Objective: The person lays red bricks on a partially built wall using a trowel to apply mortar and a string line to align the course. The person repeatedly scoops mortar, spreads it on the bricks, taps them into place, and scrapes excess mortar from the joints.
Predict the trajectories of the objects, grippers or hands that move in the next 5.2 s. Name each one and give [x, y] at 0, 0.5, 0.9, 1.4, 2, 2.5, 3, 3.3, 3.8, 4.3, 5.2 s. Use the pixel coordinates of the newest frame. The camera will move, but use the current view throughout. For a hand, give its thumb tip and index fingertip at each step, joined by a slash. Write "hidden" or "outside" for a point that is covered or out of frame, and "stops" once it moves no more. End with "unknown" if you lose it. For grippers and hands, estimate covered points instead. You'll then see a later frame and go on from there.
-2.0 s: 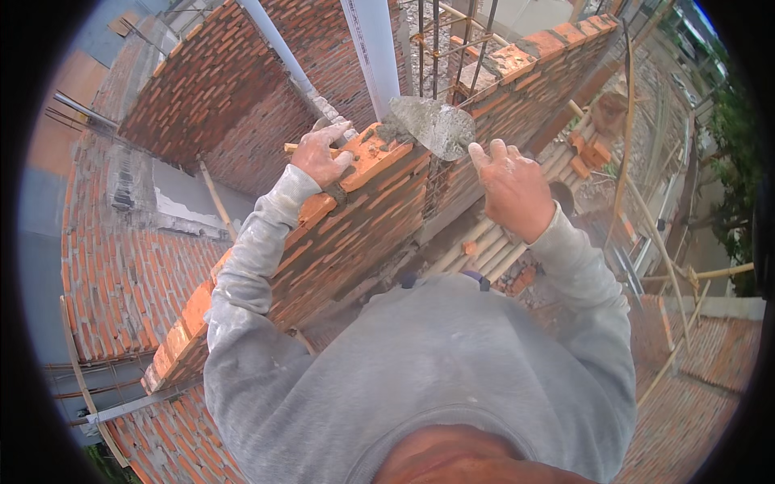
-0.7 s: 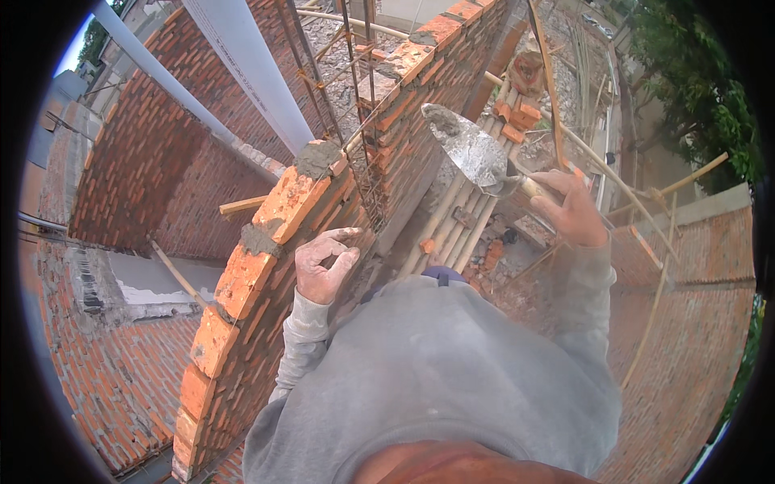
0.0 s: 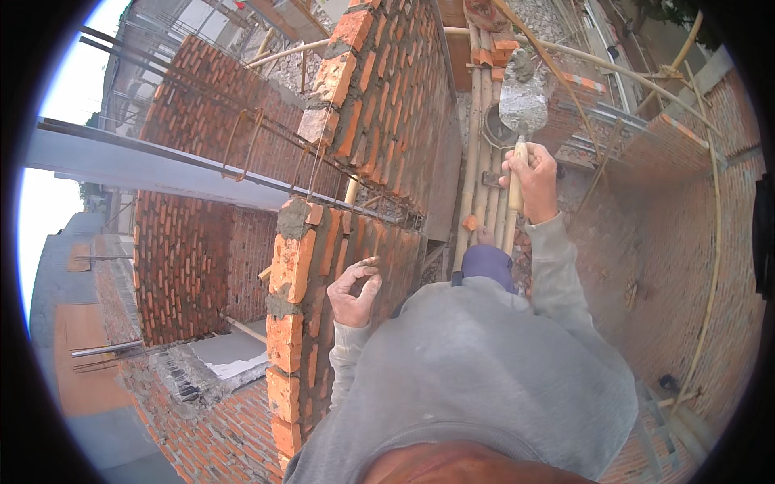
steel trowel with wooden handle: [522, 119] [405, 136] [395, 156] [357, 229] [545, 266] [539, 242] [558, 257] [565, 215] [522, 129] [499, 145] [490, 37]
left hand: [377, 280]/[375, 273] [363, 334]/[362, 328] [365, 337]/[365, 330] [370, 332]/[370, 325] [394, 275]/[392, 289] [406, 187]/[402, 200] [430, 144]/[433, 134] [464, 105]/[466, 97] [431, 125]/[430, 123] [430, 146]/[429, 144] [456, 123]/[455, 114]
right hand: [512, 156]/[513, 147] [390, 173]/[396, 175] [397, 173]/[393, 183] [374, 240]/[372, 256] [535, 276]/[533, 279] [535, 260]/[539, 255] [549, 275]/[555, 277] [559, 236]/[558, 243] [530, 146]/[532, 148] [507, 153]/[510, 155] [497, 65]/[491, 59]

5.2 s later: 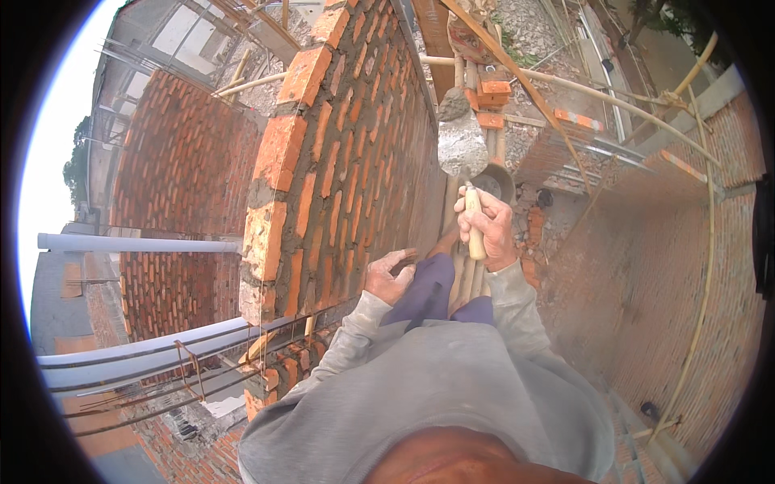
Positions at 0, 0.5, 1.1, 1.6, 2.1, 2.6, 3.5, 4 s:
steel trowel with wooden handle: [464, 157] [427, 136] [376, 168] [316, 139] [367, 5] outside [362, 31] [370, 22]
left hand: [412, 270]/[413, 254] [375, 295]/[372, 280] [235, 94]/[232, 89] [300, 95]/[297, 90] [302, 91]/[299, 85] stops
right hand: [467, 210]/[461, 194] [393, 175]/[396, 170] [382, 173]/[374, 183] [319, 140]/[315, 154] [342, 57]/[333, 60] [305, 34]/[301, 36] [315, 61]/[315, 60] [316, 56]/[318, 52]

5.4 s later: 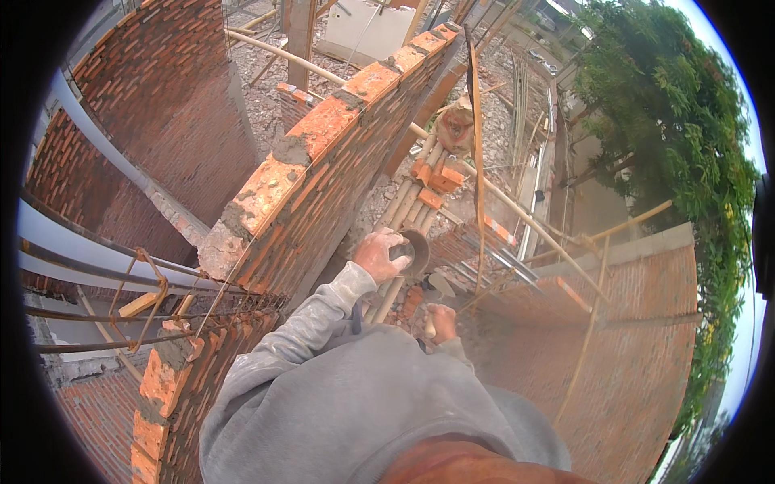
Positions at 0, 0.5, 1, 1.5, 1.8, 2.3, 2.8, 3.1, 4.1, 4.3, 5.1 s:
steel trowel with wooden handle: [438, 290] [431, 296] [420, 290] [442, 195] [424, 158] [411, 130] [398, 133] [381, 120] [434, 248] [431, 239] hidden
left hand: [408, 258]/[406, 240] [322, 286]/[317, 274] [323, 284]/[319, 273] [377, 204]/[378, 189] [355, 67]/[337, 54] [355, 88]/[352, 78] [355, 86]/[348, 73] [354, 86]/[344, 73] [358, 10]/[351, 13] [371, 5]/[366, 5] [351, 26]/[348, 25]
right hand: [429, 307]/[427, 311] [427, 304]/[426, 306] [419, 298]/[417, 299] [427, 232]/[422, 232] [400, 191]/[398, 190] [380, 147]/[382, 142] [370, 162]/[375, 153] [368, 152]/[376, 139] [434, 274]/[430, 278] [433, 266]/[431, 269] [434, 277]/[430, 280]

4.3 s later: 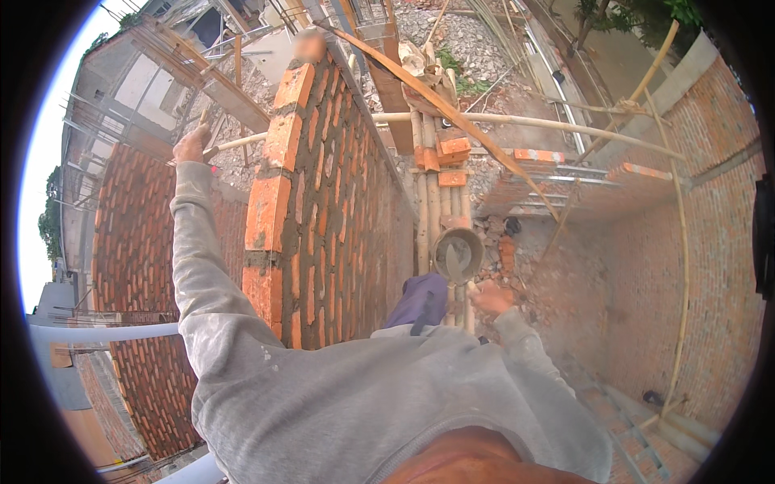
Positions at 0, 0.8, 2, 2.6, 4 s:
left hand: [206, 124]/[207, 121] [219, 147]/[220, 143] [247, 93]/[244, 94] [314, 56]/[308, 46] [322, 58]/[321, 42]
right hand: [469, 298]/[470, 296] [486, 285]/[485, 287] [477, 213]/[473, 216] [502, 179]/[499, 182] [346, 51]/[345, 50]

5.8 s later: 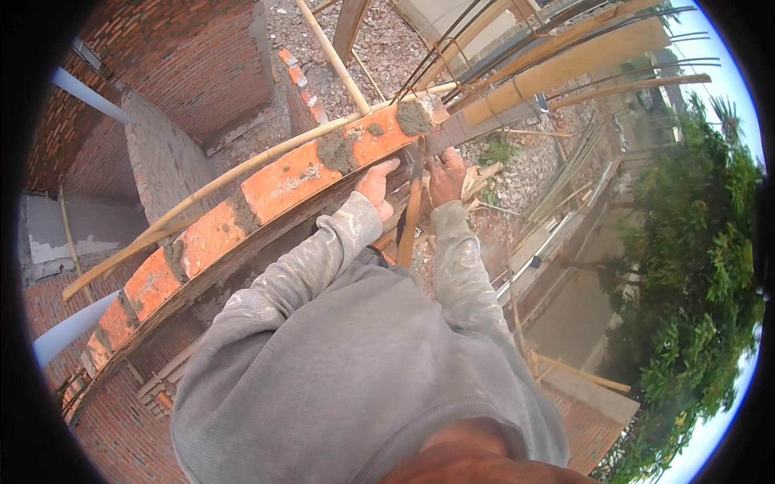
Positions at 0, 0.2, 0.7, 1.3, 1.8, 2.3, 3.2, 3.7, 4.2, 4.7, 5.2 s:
left hand: [395, 162]/[396, 161] [398, 153]/[397, 153] [398, 150]/[400, 148] [394, 162]/[397, 150] [382, 143]/[389, 144] [376, 142]/[389, 146] [385, 151]/[392, 149] [392, 157]/[392, 154] [393, 161]/[395, 153] [392, 154]/[396, 152] [399, 161]/[399, 153]
right hand: [429, 158]/[430, 150] [434, 145]/[433, 139] [429, 147]/[426, 143] [429, 137]/[426, 137] [428, 135]/[419, 135] [424, 144]/[416, 149] [414, 142]/[419, 139] [424, 139]/[424, 142] [422, 140]/[422, 144] [429, 134]/[422, 131] [423, 134]/[419, 136]

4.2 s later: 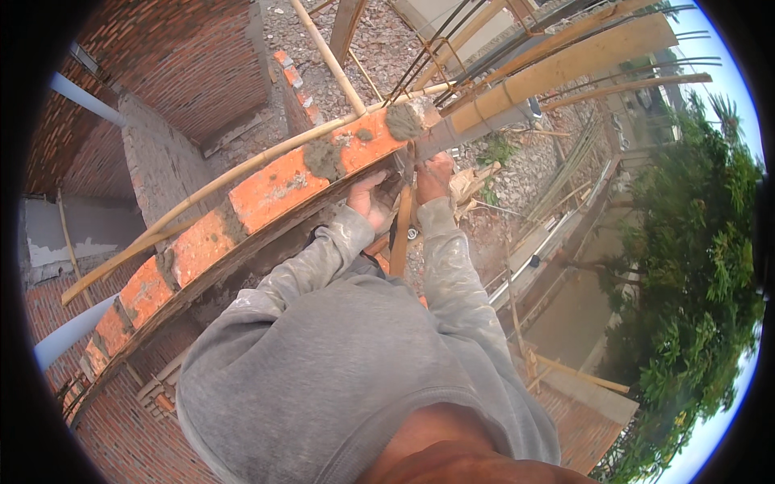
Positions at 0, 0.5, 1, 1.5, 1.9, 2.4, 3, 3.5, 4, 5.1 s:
left hand: [383, 172]/[385, 163] [382, 165]/[386, 162] [389, 171]/[389, 164] [383, 161]/[385, 152] [384, 166]/[383, 158] [378, 170]/[382, 160] [382, 193]/[390, 191] [387, 174]/[388, 166] [396, 168]/[396, 157] [386, 163]/[392, 158]
right hand: [413, 150]/[413, 154] [419, 143]/[413, 140] [414, 143]/[410, 145] [409, 144]/[407, 150] [408, 148]/[404, 149] [410, 167]/[407, 155] [406, 175]/[409, 167] [418, 160]/[415, 155] [431, 145]/[425, 149] [419, 153]/[416, 152]

